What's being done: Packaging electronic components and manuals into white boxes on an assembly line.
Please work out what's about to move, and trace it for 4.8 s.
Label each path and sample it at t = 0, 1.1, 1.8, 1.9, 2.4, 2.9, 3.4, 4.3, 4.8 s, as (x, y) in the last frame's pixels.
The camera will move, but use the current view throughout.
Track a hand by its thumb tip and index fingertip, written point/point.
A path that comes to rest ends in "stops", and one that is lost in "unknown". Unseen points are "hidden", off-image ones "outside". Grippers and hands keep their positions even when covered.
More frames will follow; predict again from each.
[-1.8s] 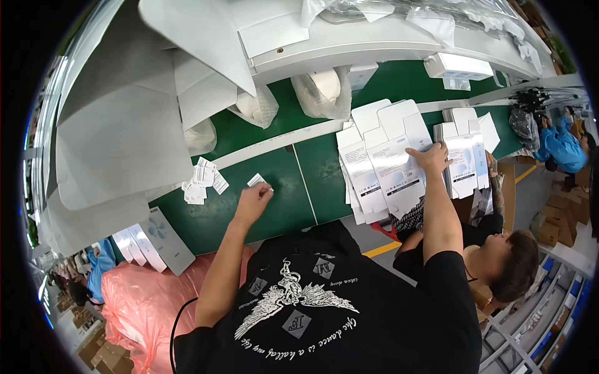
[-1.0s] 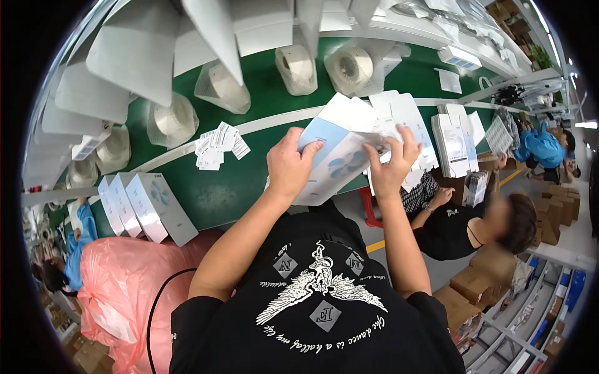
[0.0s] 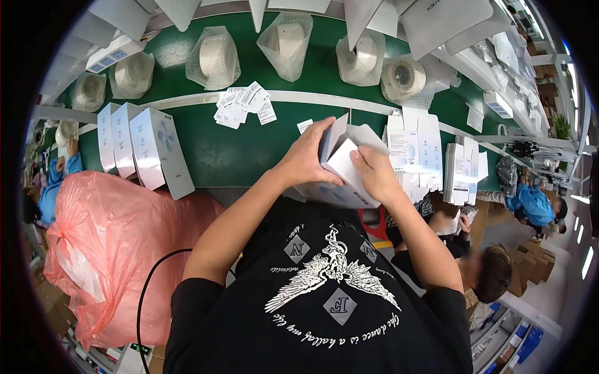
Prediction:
white desk fan box: (344, 166) (338, 159) (280, 139) (274, 151) (337, 164) (338, 165) (347, 159) hidden hidden
white desk fan box: hidden hidden hidden hidden (316, 4) (316, 4) (316, 4) outside (301, 108)
bubble-wrapped white fan: (404, 79) (404, 79) (404, 79) (404, 79) (404, 79) (418, 93) (412, 161) hidden hidden
bubble-wrapped white fan: (360, 58) (360, 58) (360, 58) (360, 58) (360, 58) (360, 58) (360, 58) (360, 58) (403, 86)
small white printed card: (305, 126) (305, 126) (305, 128) (307, 130) (347, 158) (334, 163) hidden hidden hidden
left hand: (340, 184)/(329, 117) (324, 179)/(323, 143) (240, 132)/(221, 125) (216, 138)/(229, 135) (291, 173)/(294, 186) (330, 141)/(326, 136) (337, 143)/(331, 144) outside unknown
right hand: (351, 159)/(351, 163) (344, 158)/(341, 147) (308, 127)/(312, 117) (309, 127)/(310, 118) (338, 160)/(350, 149) (415, 85)/(429, 76) (405, 196)/(432, 171) (372, 50)/(380, 37) (390, 64)/(400, 55)

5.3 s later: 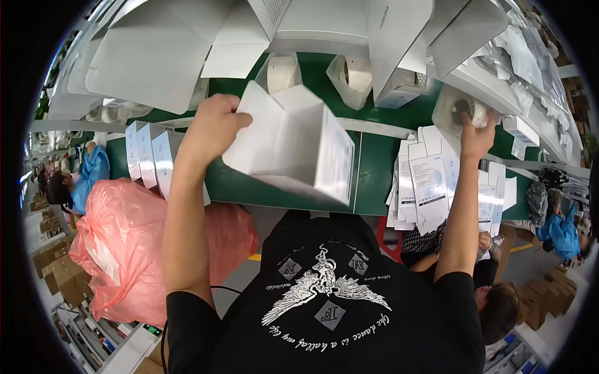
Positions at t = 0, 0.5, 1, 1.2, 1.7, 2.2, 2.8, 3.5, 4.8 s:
white desk fan box: (295, 145) (346, 151) (346, 151) (346, 151) (346, 151) (346, 151) (338, 178) (358, 85) (360, 93)
white desk fan box: hidden (188, 51) (188, 51) (188, 51) (188, 51) (188, 51) (188, 51) (188, 51) (265, 188)
bubble-wrapped white fan: (465, 114) (457, 198) (439, 215) (440, 203) (440, 189) (440, 201) (346, 165) hidden hidden
bubble-wrapped white fan: (351, 79) (351, 79) (351, 79) (351, 79) (351, 79) (351, 79) (351, 79) hidden (437, 139)
small white printed card: hidden (272, 140) (286, 159) (286, 177) (276, 194) hidden hidden hidden hidden
left hand: (245, 120)/(238, 122) (298, 189)/(304, 187) (299, 191)/(289, 163) (288, 205)/(288, 182) (273, 210)/(277, 205) (371, 131)/(368, 120) (328, 147)/(325, 147) (267, 179)/(267, 179) (207, 185)/(208, 183)
right hand: (464, 113)/(487, 111) (465, 210)/(488, 213) (445, 229)/(472, 230) (446, 216)/(473, 215) (444, 205)/(473, 202) (442, 215)/(472, 215) (353, 193)/(354, 163) (374, 70)/(381, 55) (442, 143)/(465, 146)

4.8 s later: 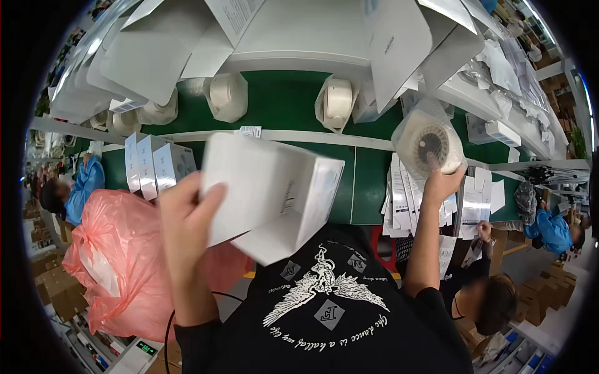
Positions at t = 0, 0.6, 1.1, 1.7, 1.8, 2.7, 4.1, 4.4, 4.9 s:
white desk fan box: (273, 194) (324, 195) (324, 195) (324, 195) (324, 195) (313, 207) (351, 95) stops
white desk fan box: (164, 42) (164, 42) (164, 42) (164, 42) (164, 42) (164, 42) (166, 48) (195, 205) (332, 190)
bubble-wrapped white fan: (431, 145) (444, 212) (406, 188) (404, 192) (408, 193) (324, 191) hidden hidden hidden
bubble-wrapped white fan: (336, 103) (336, 103) (336, 103) (336, 103) (336, 103) (336, 103) (378, 120) (378, 117) (420, 164)
small white printed card: hidden (273, 157) (270, 153) (271, 149) (310, 161) hidden hidden hidden hidden
left hand: (220, 188)/(220, 187) (278, 159)/(268, 158) (267, 163)/(263, 162) (258, 146)/(258, 143) (292, 149)/(301, 149) (301, 176)/(299, 178) (100, 111)/(101, 107) (117, 241)/(124, 207) (327, 206)/(331, 216)
right hand: (431, 152)/(453, 154) (446, 224)/(464, 226) (405, 204)/(430, 196) (403, 206)/(430, 197) (406, 207)/(432, 199) (326, 211)/(321, 174) (376, 104)/(390, 94) (380, 110)/(402, 101) (431, 180)/(467, 173)

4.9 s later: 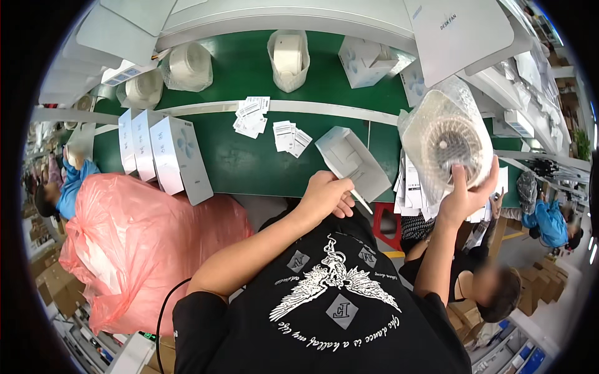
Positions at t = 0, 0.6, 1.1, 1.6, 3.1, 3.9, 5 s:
white desk fan box: (353, 165) (325, 152) (327, 164) (322, 167) (413, 79) stops
white desk fan box: (459, 37) (459, 37) (459, 37) (459, 37) (335, 172) (320, 170) (335, 69)
bubble-wrapped white fan: (449, 145) (361, 156) (385, 149) (389, 146) (399, 61) (399, 61) hidden
bubble-wrapped white fan: (288, 59) (288, 59) (288, 59) (288, 59) (323, 72) (359, 190) hidden
left hand: (350, 183)/(352, 193) (334, 159)/(341, 168) (322, 151)/(321, 139) (328, 136)/(322, 136) (313, 173)/(305, 151) (323, 147)/(319, 145) (304, 137)/(298, 130)
right hand: (456, 162)/(489, 157) (372, 183)/(382, 140) (373, 193)/(392, 159) (350, 174)/(355, 139) (310, 60)/(328, 40) (377, 216)/(389, 181) (342, 43)/(350, 32)

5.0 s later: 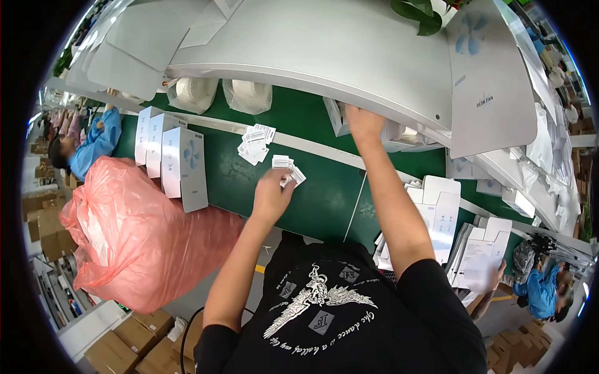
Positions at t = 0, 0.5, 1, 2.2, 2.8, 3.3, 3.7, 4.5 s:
white desk fan box: (337, 117) (345, 124) (365, 131) (405, 146) stops
white desk fan box: (487, 84) (487, 84) (487, 84) (286, 238) (302, 232) (286, 236) (339, 110) (358, 122)
bubble-wrapped white fan: (248, 96) (248, 96) (248, 96) (248, 96) (303, 166) (290, 222) (315, 187) (370, 112)
left hand: (292, 180)/(288, 172) (364, 81)/(360, 65) (383, 104)/(380, 87) (269, 233)/(268, 233) (282, 222)/(276, 224) (282, 209)/(278, 211) (242, 229)/(248, 225) (305, 195)/(307, 194)
right hand: (346, 92)/(358, 80) (353, 112)/(354, 110) (398, 176)/(420, 164) (257, 137)/(267, 122) (327, 190)/(353, 151) (314, 239)/(299, 211) (353, 94)/(358, 84) (394, 252)/(407, 241)

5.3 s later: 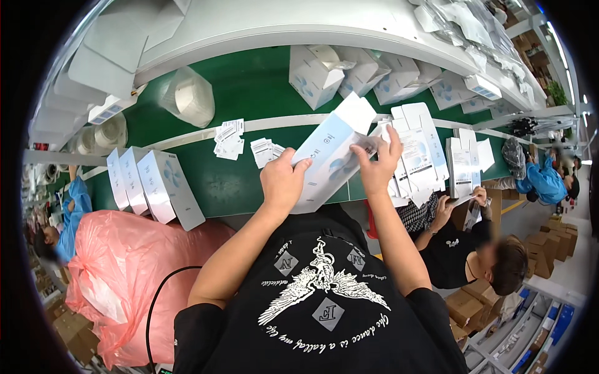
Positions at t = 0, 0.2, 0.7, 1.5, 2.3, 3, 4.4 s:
white desk fan box: (329, 157) (307, 164) (306, 181) (321, 184) (343, 167) (341, 164) hidden
left hand: (310, 163)/(299, 162) (285, 172)/(266, 156) (309, 217)/(284, 159) (332, 188)/(314, 157) (279, 160)/(261, 150) (312, 146)/(308, 129) (173, 63)/(164, 80)
right hand: (358, 144)/(373, 136) (342, 147)/(350, 145) (316, 180)/(331, 188) (338, 172)/(337, 163) (361, 141)/(346, 155) (330, 178)/(325, 176) (394, 173)/(409, 152)

